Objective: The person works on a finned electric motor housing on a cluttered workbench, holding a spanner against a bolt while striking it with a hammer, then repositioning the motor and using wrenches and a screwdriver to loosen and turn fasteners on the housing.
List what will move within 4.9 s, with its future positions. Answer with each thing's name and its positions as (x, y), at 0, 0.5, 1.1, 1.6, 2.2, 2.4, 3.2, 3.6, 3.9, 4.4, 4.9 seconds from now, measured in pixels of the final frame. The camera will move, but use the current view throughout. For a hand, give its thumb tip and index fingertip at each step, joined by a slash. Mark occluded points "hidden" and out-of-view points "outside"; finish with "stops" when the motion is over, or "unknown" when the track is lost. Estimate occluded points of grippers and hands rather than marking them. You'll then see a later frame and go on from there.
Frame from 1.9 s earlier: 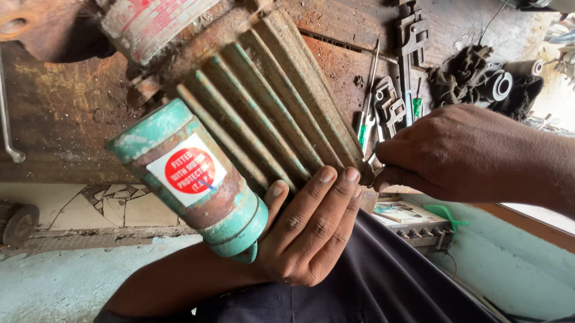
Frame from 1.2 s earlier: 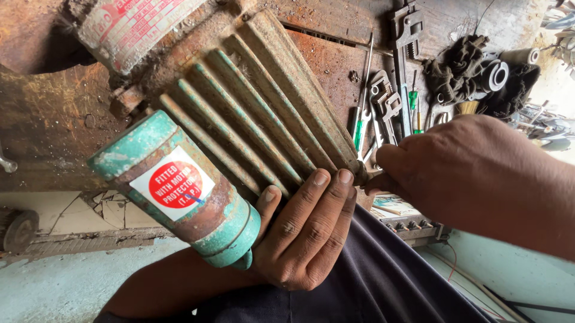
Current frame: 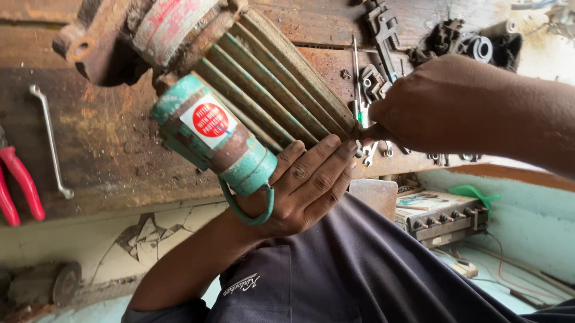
rusty finned electric motor: (241, 92) (234, 90) (232, 87) (232, 89) (228, 84) (228, 90) (255, 99) (272, 94) (246, 92) (235, 88) (240, 89)
steel ring spanner: hidden hidden hidden hidden (394, 123) (389, 124) (410, 134) (409, 126) (396, 127) (373, 129) (377, 132)
left hand: (341, 180)/(347, 164) (320, 201)/(329, 175) (313, 197)/(324, 171) (319, 202)/(325, 175) (316, 198)/(325, 174) (316, 195)/(324, 176) (349, 147)/(344, 114) (346, 146)/(347, 116) (340, 139)/(342, 113) (338, 142)/(329, 120) (341, 144)/(331, 122)
right hand: (391, 136)/(409, 121) (360, 144)/(402, 129) (368, 152)/(409, 127) (389, 137)/(416, 139) (386, 131)/(385, 121) (368, 132)/(368, 127) (451, 107)/(405, 119) (429, 107)/(401, 112) (427, 87)/(392, 107) (418, 88)/(388, 109) (412, 97)/(382, 112)

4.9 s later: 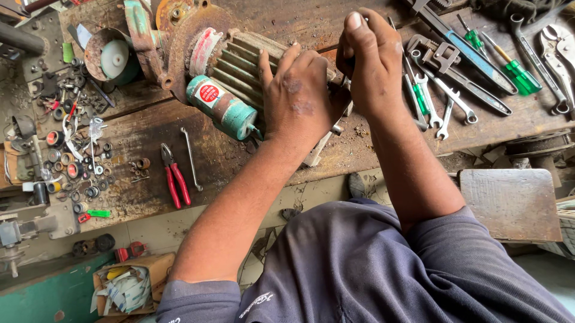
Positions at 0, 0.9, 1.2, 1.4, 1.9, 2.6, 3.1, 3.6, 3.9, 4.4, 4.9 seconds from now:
rusty finned electric motor: (239, 67) (239, 67) (241, 69) (240, 67) (246, 65) (270, 50) (265, 45) (263, 43) (259, 45) (251, 55) (257, 58)
steel ring spanner: (349, 65) (332, 84) (332, 81) (355, 53) (359, 72) (354, 75) (352, 81) (354, 73) (346, 85) (359, 74) hidden
left hand: (341, 93)/(320, 74) (337, 78)/(330, 68) (336, 78)/(327, 72) (343, 87)/(324, 69) (354, 91)/(333, 63) (351, 84)/(335, 61) (355, 87)/(335, 49) (353, 80)/(337, 51) (353, 76)/(335, 49) (357, 69)/(337, 46) (355, 56)/(340, 39)
right hand: (357, 19)/(352, 46) (328, 64)/(336, 72) (330, 63)/(338, 59) (361, 40)/(357, 35) (388, 41)/(375, 46) (352, 84)/(353, 72) (353, 88)/(358, 71) (359, 79)/(351, 71) (349, 76)/(357, 90) (363, 69)/(366, 81) (372, 67)/(380, 70)

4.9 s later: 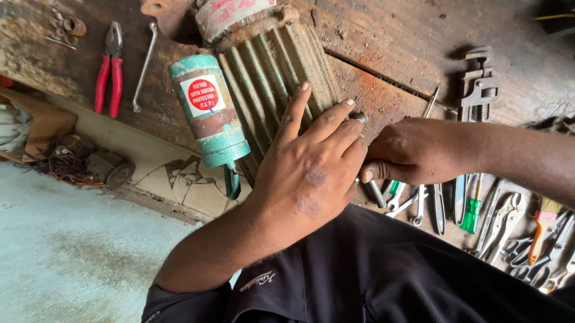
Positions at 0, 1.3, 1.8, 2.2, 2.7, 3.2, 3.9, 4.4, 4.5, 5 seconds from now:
rusty finned electric motor: (261, 85) (266, 93) (260, 93) (254, 99) (242, 97) (254, 105) (256, 127) (263, 96) (267, 99) (269, 103)
steel ring spanner: hidden (370, 179) (365, 174) hidden hidden hidden (388, 157) (375, 168) (375, 174) (389, 210)
left hand: (355, 173)/(355, 144) (353, 188)/(343, 134) (337, 162)/(337, 138) (339, 180)/(326, 138) (339, 186)/(327, 142) (348, 179)/(332, 145) (337, 222)/(339, 184) (404, 208)/(421, 187) (408, 227)/(416, 195) (407, 237)/(370, 208)
right hand: (362, 180)/(368, 172) (369, 184)/(401, 181) (366, 182)/(406, 180) (367, 189)/(402, 194) (391, 191)/(403, 195) (391, 206)/(391, 197) (360, 170)/(373, 159) (343, 172)/(360, 153) (344, 175)/(358, 153) (337, 178)/(346, 151)

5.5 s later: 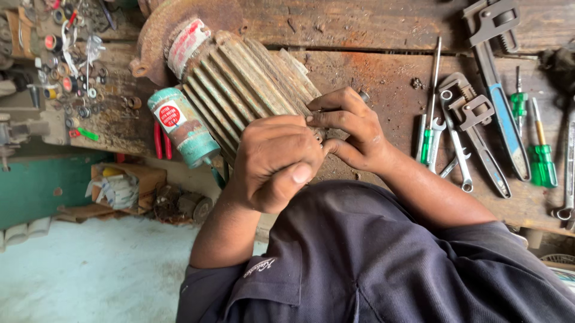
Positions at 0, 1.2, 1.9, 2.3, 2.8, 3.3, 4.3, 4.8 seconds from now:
rusty finned electric motor: (225, 92) (217, 92) (216, 93) (217, 101) (223, 108) (221, 114) (222, 120) (240, 118)
steel ring spanner: hidden (299, 153) (289, 174) (289, 179) (293, 175) (290, 174) (373, 183) (347, 133)
left hand: (307, 166)/(302, 170) (305, 191)/(305, 171) (286, 198)/(274, 191) (279, 194)/(269, 191) (282, 188)/(272, 190) (277, 187)/(268, 187) (334, 225)/(312, 198) (316, 167)/(298, 140)
right hand: (318, 153)/(313, 120) (305, 163)/(299, 121) (307, 172)/(302, 123) (309, 172)/(304, 119) (307, 174)/(302, 114) (308, 171)/(304, 131) (364, 189)/(371, 184) (344, 139)/(343, 132)

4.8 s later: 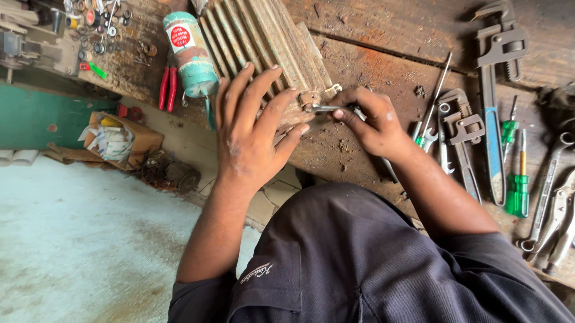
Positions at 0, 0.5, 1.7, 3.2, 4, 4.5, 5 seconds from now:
rusty finned electric motor: (243, 49) (242, 45) (223, 22) (162, 31) (153, 40) (160, 49) (177, 59)
steel ring spanner: (340, 109) (331, 111) hidden (317, 116) hidden hidden (389, 107)
left hand: (302, 126)/(291, 91) (313, 113)/(299, 77) (314, 112)/(295, 74) (245, 155)/(263, 104) (244, 141)/(248, 108) (256, 130)/(253, 98) (272, 146)/(261, 116)
right hand: (336, 113)/(336, 107) (319, 114)/(330, 104) (369, 109)/(369, 98) (319, 103)/(317, 107) (289, 166)/(280, 152) (268, 148)/(264, 141) (400, 110)/(407, 101)

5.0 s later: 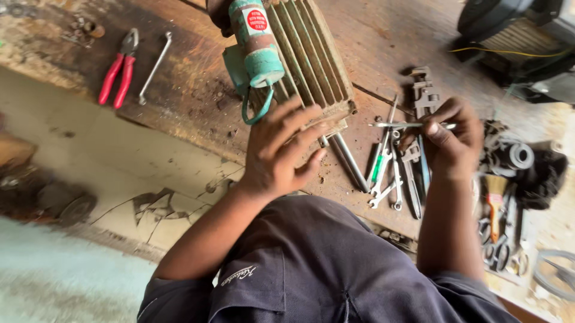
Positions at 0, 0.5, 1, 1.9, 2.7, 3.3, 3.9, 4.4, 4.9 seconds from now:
rusty finned electric motor: (287, 49) (310, 56) (311, 55) (310, 56) (309, 59) (306, 54) (305, 53) (304, 53) (309, 53)
steel ring spanner: (413, 125) (348, 142) (337, 123) (341, 122) (339, 125) (342, 121) (345, 117) stops
left hand: (326, 148)/(323, 120) (353, 139)/(344, 136) (343, 124)/(349, 109) (345, 122)/(350, 108) (347, 120)/(355, 112) (345, 121)/(353, 112) stops
right hand: (426, 127)/(427, 121) (351, 141)/(350, 138) (334, 124)/(336, 121) (328, 127)/(336, 122) (326, 129)/(333, 126) (330, 124)/(336, 120) (335, 120)/(339, 116) (343, 117)/(349, 112) (344, 120)/(351, 116)

